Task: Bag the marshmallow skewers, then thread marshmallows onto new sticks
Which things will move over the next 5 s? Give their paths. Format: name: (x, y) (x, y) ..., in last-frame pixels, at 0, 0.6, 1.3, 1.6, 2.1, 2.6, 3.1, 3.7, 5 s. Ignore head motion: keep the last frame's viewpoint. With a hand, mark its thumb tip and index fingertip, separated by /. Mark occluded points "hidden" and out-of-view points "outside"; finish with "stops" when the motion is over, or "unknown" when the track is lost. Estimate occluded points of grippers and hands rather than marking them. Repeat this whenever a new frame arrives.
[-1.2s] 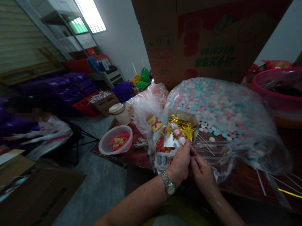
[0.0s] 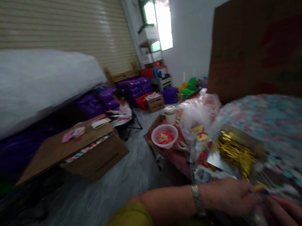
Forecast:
wrapped marshmallow skewer: hidden (263, 225) (233, 179) (226, 174) (220, 169) (220, 167) (229, 175) (238, 199) (257, 175)
gold twist tie: hidden hidden hidden hidden hidden (249, 157) (232, 162) (251, 192) hidden

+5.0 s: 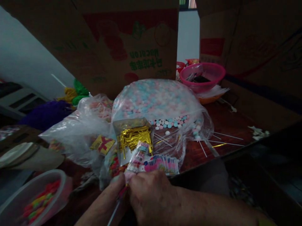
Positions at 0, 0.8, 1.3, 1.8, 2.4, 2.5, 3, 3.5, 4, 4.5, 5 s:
printed clear candy wrapper: hidden (145, 169) (150, 165) (164, 162) (172, 165) (172, 164) (166, 159) (161, 156) (161, 158) (167, 169) (175, 167)
pastel marshmallow skewer: (197, 131) (197, 131) (197, 131) (197, 131) (197, 131) (197, 131) (197, 131) (238, 111) (190, 156) (177, 168) (175, 168)
left hand: (127, 173)/(132, 174) (140, 175)/(139, 163) (148, 164)/(152, 163) (162, 163)/(161, 160) (171, 164)/(168, 169) (170, 163)/(167, 169) (163, 162)/(166, 164) (156, 160)/(161, 159) (158, 162)/(162, 162) (177, 182)/(170, 168) (181, 172)/(175, 171)

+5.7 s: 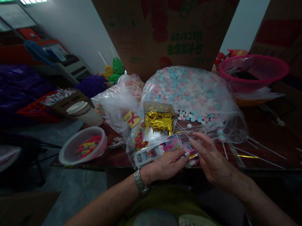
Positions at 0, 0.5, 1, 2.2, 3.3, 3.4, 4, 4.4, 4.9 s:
printed clear candy wrapper: (186, 158) (174, 169) (175, 162) (139, 143) (137, 137) (137, 138) (139, 134) (136, 139) (156, 139)
pastel marshmallow skewer: (185, 159) (173, 170) (174, 163) (137, 144) (134, 139) (134, 139) (137, 136) (133, 141) (154, 140)
gold twist tie: hidden hidden hidden hidden hidden hidden hidden (163, 122) (158, 129)
left hand: (189, 159)/(191, 163) (185, 173)/(184, 175) (173, 178)/(172, 179) (142, 136)/(143, 137) (141, 127)/(143, 130) (141, 127)/(143, 130) (143, 124)/(145, 125) (138, 129)/(140, 130) (158, 130)/(160, 132)
right hand: (204, 155)/(194, 139) (187, 160)/(186, 164) (177, 176)/(179, 185) (155, 120)/(157, 120) (160, 112)/(159, 113) (161, 112)/(159, 113) (162, 114)/(162, 117) (160, 122)/(162, 121) (162, 130)/(160, 132)

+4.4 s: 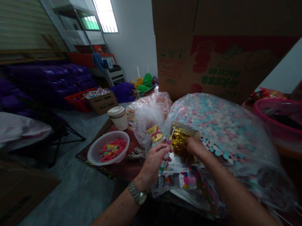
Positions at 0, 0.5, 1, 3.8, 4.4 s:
printed clear candy wrapper: (166, 158) (186, 165) (181, 163) hidden hidden
pastel marshmallow skewer: (165, 160) (186, 167) (181, 164) hidden hidden
gold twist tie: (186, 144) (190, 155) (190, 150) hidden hidden
left hand: (171, 148)/(171, 150) (190, 157)/(190, 158) (186, 156)/(187, 157) (181, 177)/(179, 170) (189, 181)/(188, 165)
right hand: (183, 144)/(185, 142) (195, 158)/(191, 158) (194, 152)/(188, 150) outside/(243, 210) (186, 196)/(191, 171)

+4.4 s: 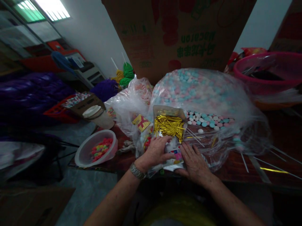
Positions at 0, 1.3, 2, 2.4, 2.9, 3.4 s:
printed clear candy wrapper: (174, 153) (177, 148) (213, 166) (212, 166) (206, 151) (206, 151)
pastel marshmallow skewer: (237, 141) (237, 141) (237, 141) (237, 141) (274, 136) hidden
left hand: (177, 156)/(175, 143) (176, 165)/(177, 142) (213, 174)/(208, 173) (213, 166)/(207, 168) (200, 155)/(205, 152) (201, 154)/(205, 151)
right hand: (178, 169)/(180, 147) (181, 148)/(180, 152) (221, 172)/(215, 160) (227, 163)/(224, 173) (294, 153)/(287, 155) unknown

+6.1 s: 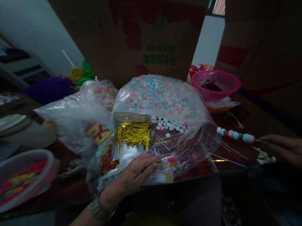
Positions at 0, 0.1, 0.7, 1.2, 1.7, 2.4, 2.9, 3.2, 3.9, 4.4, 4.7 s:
printed clear candy wrapper: (165, 161) (164, 161) (158, 172) (166, 177) (164, 177) (164, 175) (163, 175) (160, 189) (169, 180) (160, 167) (160, 172)
pastel marshmallow skewer: (235, 135) (228, 144) (214, 158) (195, 176) (174, 181) (174, 179) (170, 178) (169, 190) (170, 184) (160, 169) (160, 174)
left hand: (156, 166)/(163, 159) (155, 166)/(163, 159) (151, 174)/(162, 168) (157, 179)/(167, 173) (175, 193)/(167, 178) (172, 183)/(164, 171) (174, 191)/(164, 174) outside/(164, 204) (175, 203)/(176, 177) (150, 165)/(148, 162) (162, 194)/(157, 173)
right hand: (260, 146)/(256, 145) (262, 154)/(252, 148) unknown

